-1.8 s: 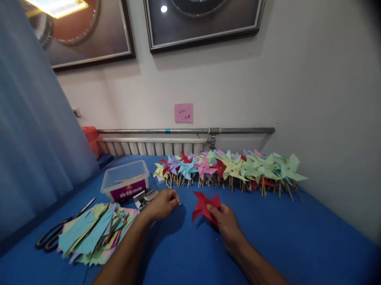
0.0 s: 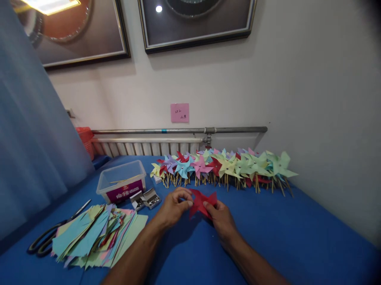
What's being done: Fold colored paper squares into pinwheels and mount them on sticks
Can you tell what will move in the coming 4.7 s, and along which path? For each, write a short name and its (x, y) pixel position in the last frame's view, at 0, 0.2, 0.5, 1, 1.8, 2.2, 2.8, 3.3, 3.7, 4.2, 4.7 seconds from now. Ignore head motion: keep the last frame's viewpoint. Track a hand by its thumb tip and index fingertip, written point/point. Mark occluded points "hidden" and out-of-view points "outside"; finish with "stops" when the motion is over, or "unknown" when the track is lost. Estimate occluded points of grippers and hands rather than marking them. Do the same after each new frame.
left hand: (190, 202)/(190, 204) (197, 209)/(200, 210) (194, 204)/(197, 207) (194, 204)/(196, 207) (194, 203)/(194, 208) (193, 205)/(193, 209) (192, 206)/(193, 208) (192, 205)/(193, 209) (197, 203)/(193, 204) (200, 206)/(197, 208) (199, 205)/(195, 207)
right hand: (203, 200)/(202, 202) (202, 200)/(201, 201) (202, 199)/(202, 199) (198, 201)/(198, 202) stops

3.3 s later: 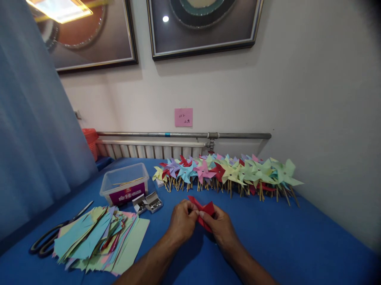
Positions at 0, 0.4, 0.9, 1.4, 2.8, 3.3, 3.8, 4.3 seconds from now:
red paper pinwheel: (201, 213) (200, 212) (200, 214) (199, 213) (198, 216) (197, 218) (198, 218) (207, 208)
left hand: (195, 211)/(196, 215) (200, 209)/(196, 210) (204, 213)/(201, 214) (203, 211)/(199, 213) (142, 170)/(141, 170) unknown
right hand: (199, 210)/(200, 211) (201, 209)/(201, 208) (199, 211)/(201, 209) (200, 208)/(203, 210) (198, 214)/(199, 213) (197, 216)/(199, 215) (198, 214)/(200, 215) (206, 206)/(207, 205)

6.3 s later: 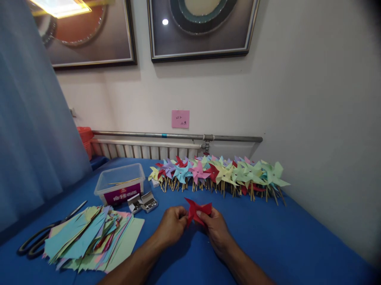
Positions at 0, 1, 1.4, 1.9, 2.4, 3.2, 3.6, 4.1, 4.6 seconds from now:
red paper pinwheel: (197, 212) (197, 212) (197, 212) (197, 212) (197, 211) (197, 212) (199, 210) (206, 205) (201, 198)
thin wooden stick: hidden hidden hidden hidden hidden hidden hidden (191, 221) (191, 212)
right hand: (196, 209)/(198, 209) (195, 210)/(196, 210) (196, 210)/(197, 209) (196, 209)/(196, 209) (196, 209)/(197, 209) (196, 209)/(198, 208) (198, 207)/(200, 207) (205, 202)/(207, 201) (209, 198)/(209, 203)

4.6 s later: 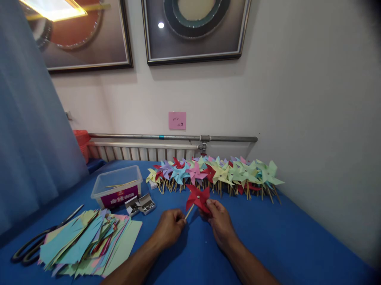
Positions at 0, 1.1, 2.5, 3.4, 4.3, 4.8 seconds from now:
red paper pinwheel: (198, 199) (193, 189) (196, 192) (198, 217) (198, 217) (198, 210)
thin wooden stick: (189, 213) (186, 205) (188, 209) (183, 203) (178, 203) (178, 201)
small metal thumbtack: (198, 198) (193, 189) (196, 192) hidden hidden hidden
left hand: (183, 220)/(184, 224) (182, 214)/(182, 218) (184, 216)/(184, 220) (174, 213)/(175, 216) (176, 215)/(176, 214) (187, 221)/(188, 210)
right hand: (205, 198)/(206, 203) (207, 197)/(205, 196) (212, 193)/(211, 184) (210, 197)/(206, 196) (208, 214)/(206, 216) (207, 206)/(204, 203)

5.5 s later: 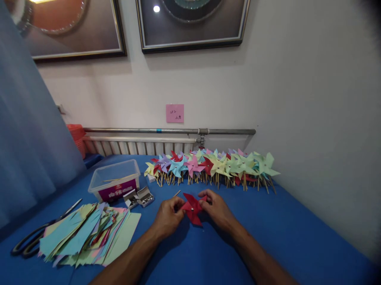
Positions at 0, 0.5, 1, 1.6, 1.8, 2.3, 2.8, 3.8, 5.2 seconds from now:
red paper pinwheel: (192, 209) (189, 202) (190, 201) (188, 205) (188, 205) (188, 205) (182, 216) (182, 218) (191, 202)
small metal thumbtack: (192, 209) (187, 201) (190, 201) (188, 204) (189, 204) (188, 204) (182, 216) (182, 216) hidden
left hand: (185, 209)/(186, 209) (185, 204)/(182, 203) (188, 207)/(184, 204) (188, 206)/(185, 207) (190, 207)/(185, 207) (190, 207)/(184, 206) (179, 198)/(175, 204) (183, 211)/(179, 208) (169, 198)/(169, 198)
right hand: (198, 200)/(198, 197) (196, 193)/(193, 196) (191, 198)/(192, 201) (190, 201)/(191, 201) (188, 202)/(190, 201) (188, 203)/(190, 201) (181, 215)/(183, 209) (180, 215)/(184, 210) (190, 201)/(192, 197)

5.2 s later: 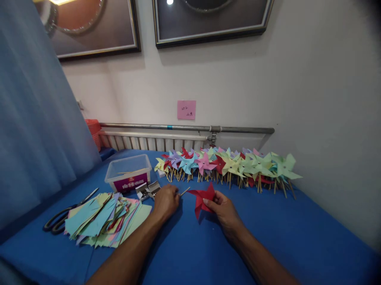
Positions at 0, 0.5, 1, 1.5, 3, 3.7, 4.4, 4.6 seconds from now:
red paper pinwheel: (203, 199) (208, 195) (210, 194) (210, 196) (211, 196) (210, 195) (212, 195) (214, 195)
thin wooden stick: (184, 192) (188, 192) (194, 192) (196, 198) (198, 204) (199, 205) (200, 204) (198, 209)
left hand: (180, 193)/(179, 194) (185, 195)/(185, 199) (192, 194)/(191, 196) (197, 201)/(193, 204) (200, 205)/(196, 209) (201, 206)/(197, 209) (199, 205)/(197, 209) (198, 207)/(196, 210)
right hand: (202, 198)/(203, 194) (207, 193)/(209, 192) (210, 192)/(212, 192) (207, 193)/(209, 193) (208, 193)/(211, 194) (208, 193)/(210, 192) (209, 192)/(211, 193) (211, 191)/(214, 190)

